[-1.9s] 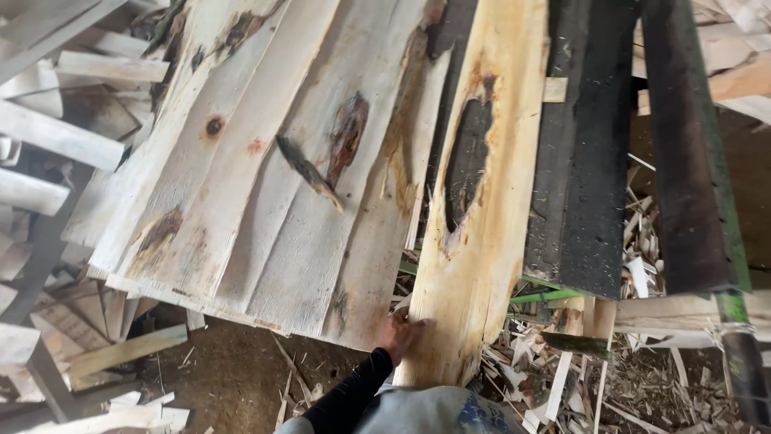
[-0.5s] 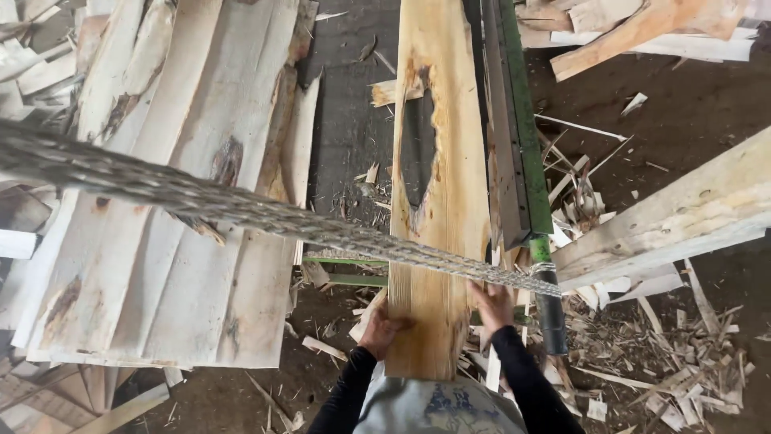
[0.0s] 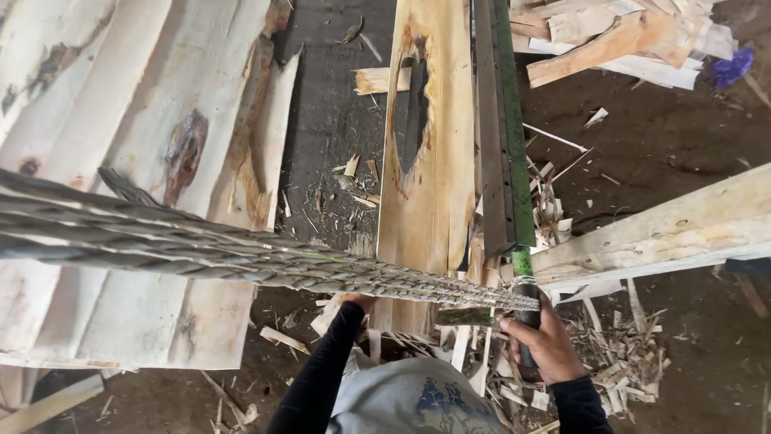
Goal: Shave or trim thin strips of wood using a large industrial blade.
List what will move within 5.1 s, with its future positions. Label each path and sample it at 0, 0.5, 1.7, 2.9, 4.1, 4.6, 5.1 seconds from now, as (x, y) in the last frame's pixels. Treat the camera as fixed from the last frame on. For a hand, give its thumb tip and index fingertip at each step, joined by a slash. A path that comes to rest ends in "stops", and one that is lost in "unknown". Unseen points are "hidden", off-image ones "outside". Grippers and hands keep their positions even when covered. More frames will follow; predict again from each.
wood veneer sheet with a long hole: (430, 145) (420, 128) (432, 149) (448, 162) (484, 175) (464, 161) (461, 136)
green lever blade with black handle: (504, 133) (494, 142) (505, 139) (503, 147) (507, 140) (501, 150) (500, 155)
left hand: (390, 294)/(386, 280) (397, 258)/(387, 236) (372, 290)/(373, 281) (381, 319)/(401, 303) (386, 328)/(394, 322) (386, 305)/(391, 293) (428, 264)/(423, 245)
right hand: (504, 320)/(516, 284) (494, 322)/(509, 295) (507, 327)/(512, 305) (506, 329)/(509, 310) (506, 329)/(525, 291) (493, 330)/(505, 303) (497, 331)/(507, 307)

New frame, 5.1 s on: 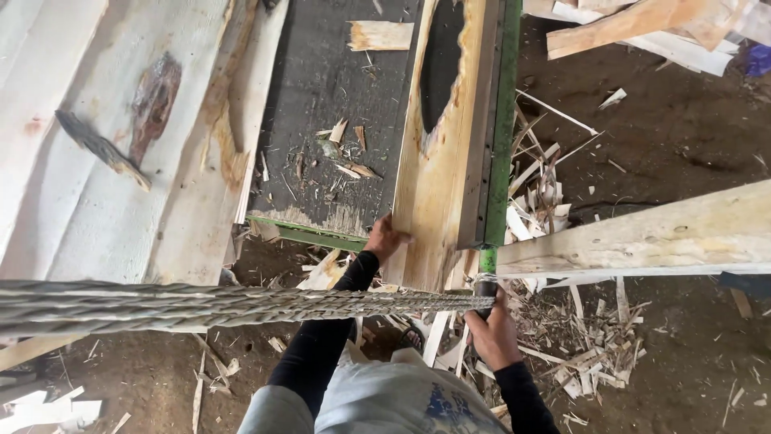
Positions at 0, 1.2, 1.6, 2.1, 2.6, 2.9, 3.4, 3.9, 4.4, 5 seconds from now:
wood veneer sheet with a long hole: (446, 102) (455, 88) (474, 76) (463, 72) (358, 114) (338, 101) stops
green lever blade with black handle: (496, 127) (484, 125) (501, 100) (501, 100) (501, 100) (501, 100) (501, 100) (501, 100) (501, 100) (497, 133)
long narrow pale veneer strip: hidden hidden hidden hidden (500, 199) (536, 202) (569, 82) (277, 99) (211, 136) (242, 154)
left hand: (412, 237)/(408, 217) (411, 226)/(389, 189) (411, 233)/(375, 205) (389, 238)/(376, 246) (294, 265)/(271, 253) (382, 229)/(378, 214) (458, 133)/(454, 108) (262, 77)/(260, 52) (238, 127)/(242, 118) (321, 164)/(329, 163)
right hand: (470, 310)/(484, 287) (497, 297)/(492, 269) (471, 265)/(475, 249) (468, 242)/(473, 226) (502, 241)/(508, 236) (553, 272)/(551, 265) (584, 262)/(593, 247) (489, 196)/(486, 182) (507, 301)/(524, 260) (474, 304)/(498, 277)

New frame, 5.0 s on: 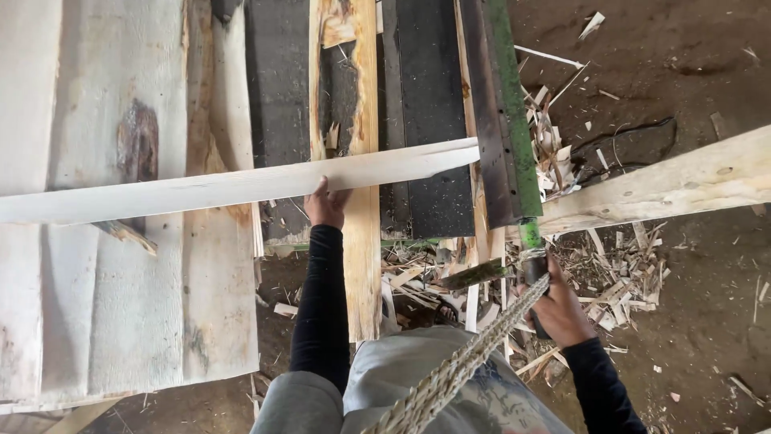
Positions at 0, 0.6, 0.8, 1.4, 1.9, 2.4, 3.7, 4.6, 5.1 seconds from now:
green lever blade with black handle: (496, 102) (522, 106) (490, 127) (494, 92) (498, 91) (504, 95) (485, 107) (477, 82) (477, 82)
long narrow pale veneer strip: (241, 186) (267, 177) (274, 174) (296, 118) (350, 178) (336, 182) (329, 155) (341, 239) (293, 250)
left hand: (323, 176)/(329, 171) (369, 171)/(366, 169) (371, 171)/(367, 170) (362, 200)/(361, 196) (297, 240)/(294, 231) (307, 229)/(324, 231) (279, 157)/(279, 156) (301, 233)/(306, 231) (272, 284)/(273, 274)
right hand: (517, 285)/(533, 252) (549, 285)/(562, 258) (520, 280)/(518, 268) (517, 289)/(525, 262) (522, 292)/(529, 266) (519, 288)/(534, 265) (512, 276)/(521, 267) (480, 281)/(480, 276) (466, 260)/(462, 252)

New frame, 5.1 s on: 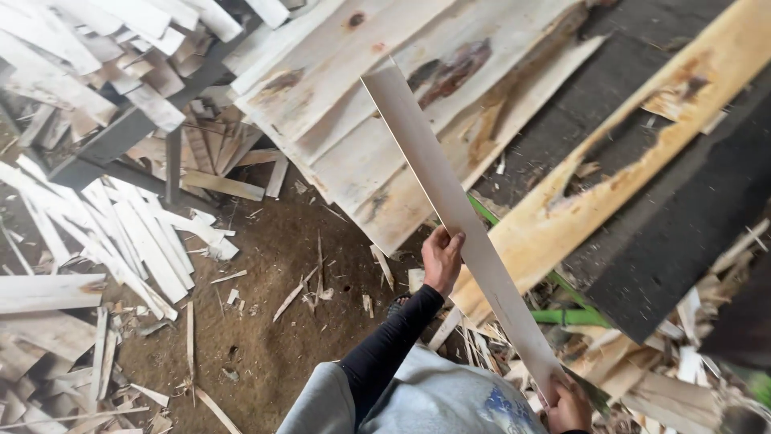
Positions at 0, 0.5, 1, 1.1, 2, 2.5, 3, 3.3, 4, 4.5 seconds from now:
wood veneer sheet with a long hole: (614, 163) (614, 163) (589, 186) (594, 185) (616, 191) (614, 193) (628, 176) (615, 183) (581, 199) (573, 183)
left hand: (459, 232)/(461, 228) (393, 193)/(398, 191) (455, 279)/(456, 279) (458, 279)/(462, 279) (492, 294)/(494, 292) (508, 293)/(507, 274) (521, 288)/(524, 253) (521, 292)/(526, 254) (483, 282)/(490, 265) (458, 257)/(468, 247)
right hand: (556, 379)/(556, 371) (471, 233)/(499, 212) (480, 312)/(487, 308) (484, 309)/(488, 303) (522, 331)/(528, 322) (524, 326)/(541, 322) (509, 326)/(525, 320) (469, 310)/(491, 297) (500, 326)/(519, 322) (481, 317)/(492, 304)

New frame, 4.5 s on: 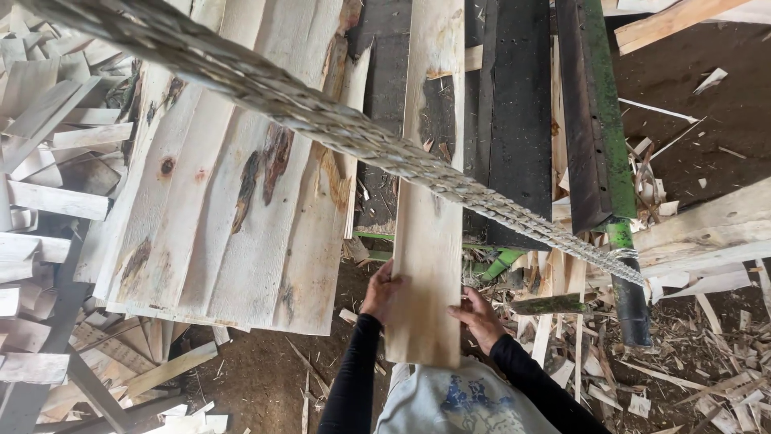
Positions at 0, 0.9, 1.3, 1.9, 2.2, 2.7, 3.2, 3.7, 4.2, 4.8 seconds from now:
wood veneer sheet with a long hole: (434, 151) (397, 230) (381, 217) (295, 201) (293, 201) (376, 174) (430, 173) (419, 190) (386, 166) (390, 177)
green lever blade with black handle: (595, 108) (595, 108) (595, 108) (595, 108) (595, 108) (605, 107) (622, 117) (599, 151) (640, 129) (622, 144)
left hand: (399, 275)/(402, 259) (281, 410)/(288, 384) (260, 320)/(282, 314) (209, 286)/(225, 264) (188, 266)/(206, 251) (301, 206)/(311, 202) (360, 176)/(372, 175) (366, 192)/(373, 192) (369, 171)/(373, 172) (367, 186)/(374, 188)
right hand: (450, 307)/(453, 288) (426, 241)/(415, 245) (395, 222)/(388, 217) (336, 206)/(331, 203) (339, 240)/(334, 240) (650, 299)/(625, 288) (619, 301)/(626, 276) (585, 314)/(598, 296) (629, 303)/(633, 286) (611, 301)/(617, 286)

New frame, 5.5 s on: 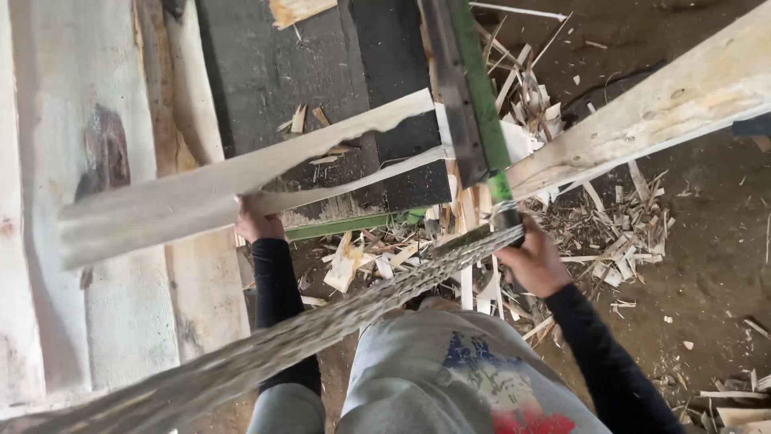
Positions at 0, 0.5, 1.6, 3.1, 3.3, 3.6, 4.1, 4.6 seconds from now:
wood veneer sheet with a long hole: (253, 181) (228, 136) (209, 162) (367, 155) (370, 142) (393, 138) (421, 71) (428, 67)
green lever blade with black handle: (464, 84) (442, 55) (477, 44) (435, 70) (436, 68) (444, 69) (458, 45) (463, 41)
left hand: (240, 193)/(249, 193) (227, 145)/(238, 152) (240, 189)/(234, 197) (294, 257)/(281, 248) (307, 261)/(306, 253) (352, 245)/(355, 235) (420, 171)/(413, 160) (424, 152)/(415, 123)
right hand: (495, 249)/(502, 225) (500, 242)/(507, 227) (476, 249)/(482, 232) (503, 234)/(509, 224) (502, 234)/(509, 225) (501, 232)/(507, 219) (508, 228)/(509, 220) (500, 234)/(503, 215)

